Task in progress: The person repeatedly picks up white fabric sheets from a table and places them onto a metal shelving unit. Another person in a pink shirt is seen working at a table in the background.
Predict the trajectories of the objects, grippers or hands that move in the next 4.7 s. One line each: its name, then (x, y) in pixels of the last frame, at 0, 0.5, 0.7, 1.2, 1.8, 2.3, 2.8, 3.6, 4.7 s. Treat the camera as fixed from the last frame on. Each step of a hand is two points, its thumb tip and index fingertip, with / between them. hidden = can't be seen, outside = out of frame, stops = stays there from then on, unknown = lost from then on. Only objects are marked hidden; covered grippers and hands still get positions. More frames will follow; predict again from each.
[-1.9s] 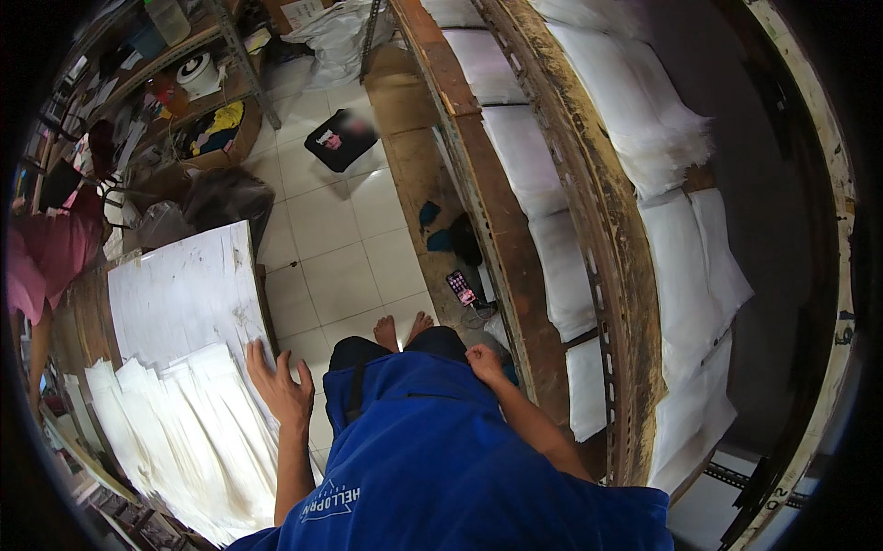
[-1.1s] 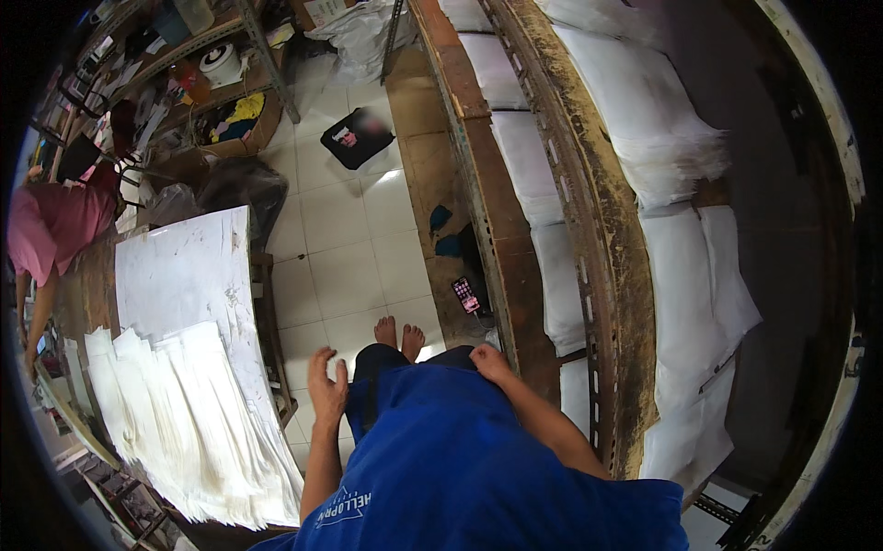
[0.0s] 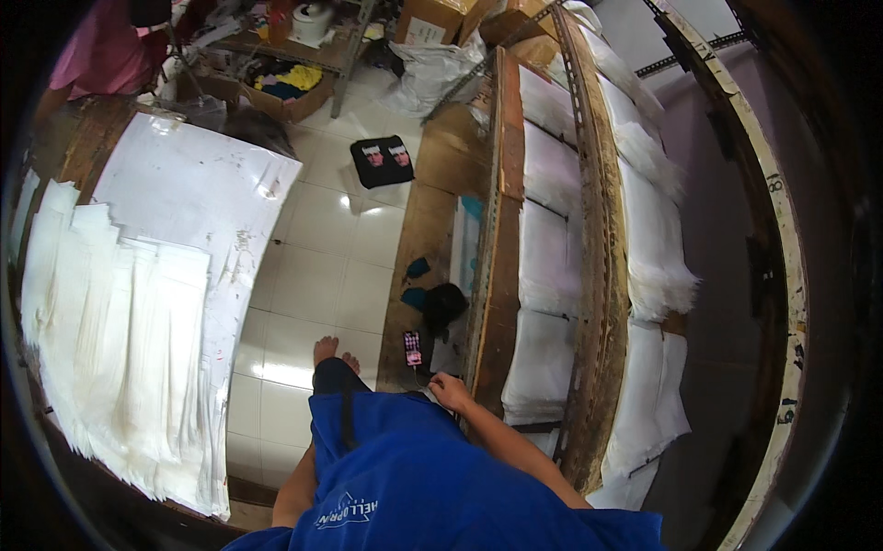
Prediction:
left hand: (332, 417)/(336, 420) (305, 395)/(298, 397) (303, 389)/(296, 392) (298, 378)/(298, 380) (302, 363)/(302, 366) outside outside (255, 422)/(252, 411) (150, 187)/(140, 186)
right hand: (428, 383)/(433, 379) (402, 374)/(406, 372) (407, 377)/(410, 375) (403, 371)/(406, 369) (548, 229)/(544, 221) (612, 287)/(605, 281) (621, 283)/(612, 278) (591, 277)/(588, 277) (538, 272)/(537, 270)

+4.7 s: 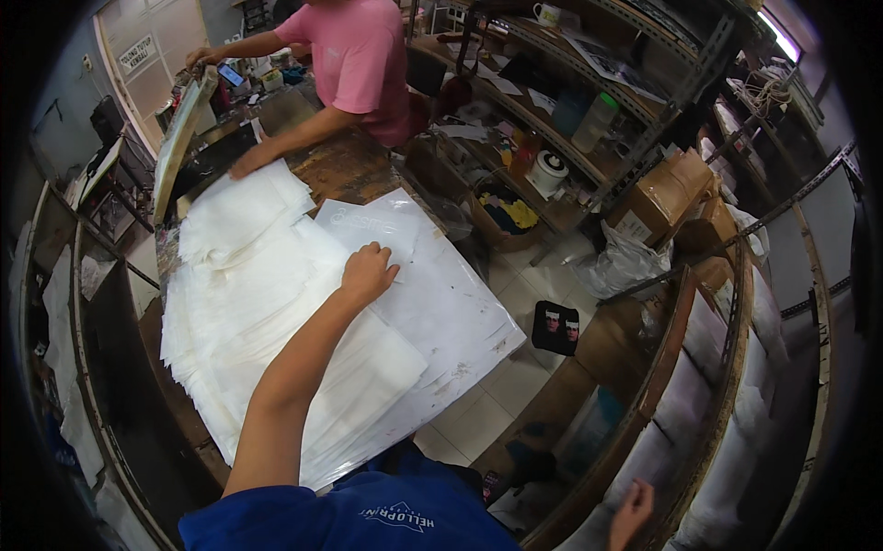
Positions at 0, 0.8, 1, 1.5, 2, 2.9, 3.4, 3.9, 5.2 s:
translucent white printed sheet: (370, 231) (415, 307) (427, 322) (490, 382) (504, 387) (646, 429) (652, 461) hidden hidden
translucent white printed sheet: hidden (245, 146) (245, 146) hidden hidden hidden hidden hidden (338, 231)
left hand: (394, 270)/(384, 260) (443, 350)/(440, 347) (454, 381)/(451, 377) (471, 365)/(482, 355) (466, 344)/(488, 344) (667, 524)/(671, 518) (672, 534)/(694, 520) (518, 437)/(525, 429) (316, 241)/(312, 238)
right hand: (635, 485)/(635, 483) (466, 362)/(463, 347) (466, 362)/(463, 353) (536, 418)/(537, 413) (547, 437)/(547, 433) (641, 471)/(639, 471) (629, 499)/(624, 501) (630, 492)/(628, 494) (526, 428)/(526, 427)

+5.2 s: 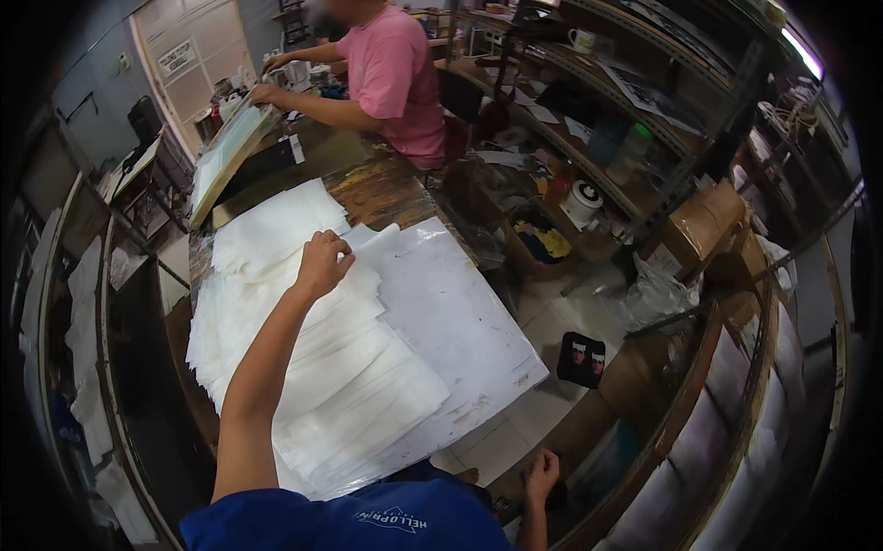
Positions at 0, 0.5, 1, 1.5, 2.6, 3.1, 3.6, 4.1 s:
translucent white printed sheet: (373, 251) (516, 365) (520, 501) outside outside outside outside hidden
left hand: (350, 259)/(347, 256) (498, 399)/(494, 393) (502, 482)/(503, 480) (443, 518)/(441, 515) (417, 520)/(412, 517) (432, 539)/(429, 536) (416, 537)/(417, 530) (367, 518)/(370, 507)
right hand: (541, 456)/(541, 455) (523, 409)/(518, 399) (550, 530)/(556, 525) outside outside outside (418, 533)/(423, 526) (449, 547)/(454, 547)

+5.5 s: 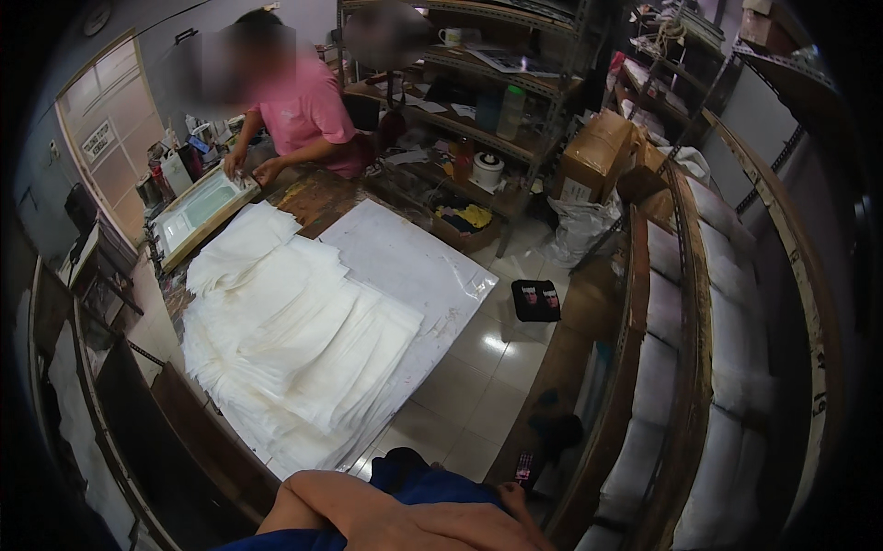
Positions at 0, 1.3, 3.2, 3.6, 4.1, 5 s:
translucent white printed sheet: hidden (333, 248) (333, 248) (343, 236) (495, 279) (631, 440)
left hand: outside outside (420, 344)/(409, 338) (339, 281)/(334, 276) (460, 330)/(453, 329) (548, 465)/(621, 445)
right hand: (498, 487)/(502, 485) (497, 497)/(503, 495) (489, 454)/(495, 452) (493, 460)/(496, 462) (497, 395)/(510, 383) (630, 494)/(637, 497)

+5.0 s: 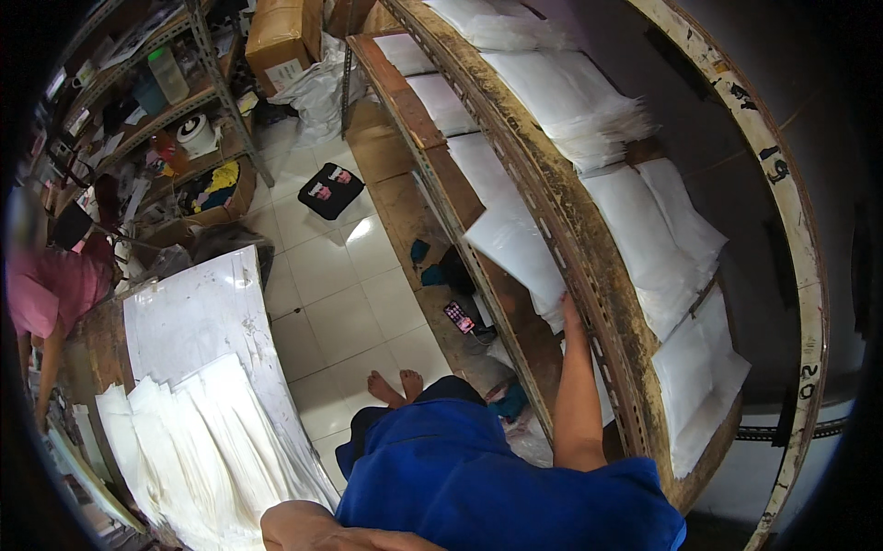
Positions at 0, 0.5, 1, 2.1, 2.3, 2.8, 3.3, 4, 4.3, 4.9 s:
translucent white printed sheet: (521, 251) (536, 268) (538, 263) hidden hidden hidden hidden hidden hidden hidden
right hand: (569, 287)/(577, 283) (572, 302)/(580, 303) (572, 287)/(581, 288) (381, 332)/(379, 323) (412, 335)/(409, 325) (447, 336)/(449, 327) (452, 336)/(452, 328) (446, 345)/(446, 335) stops

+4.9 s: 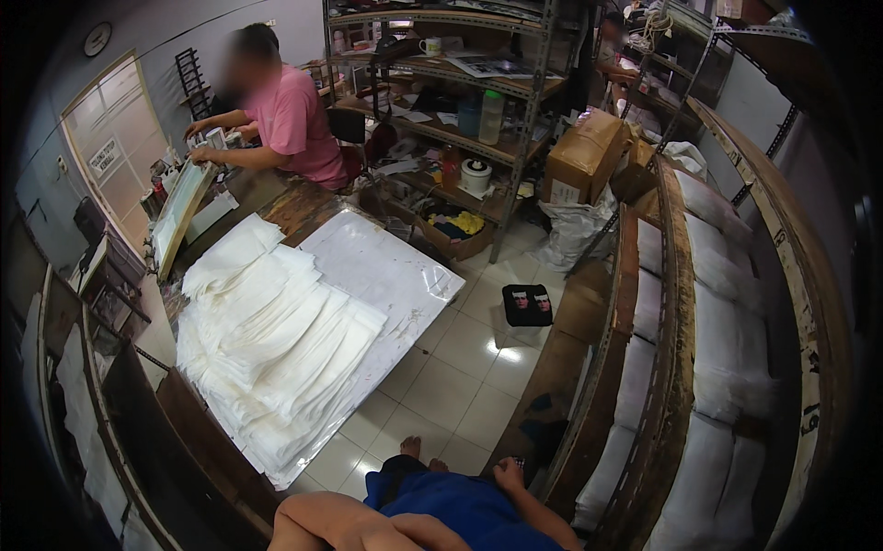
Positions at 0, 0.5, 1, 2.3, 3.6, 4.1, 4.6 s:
left hand: outside outside outside outside outside outside (351, 402)/(342, 405)

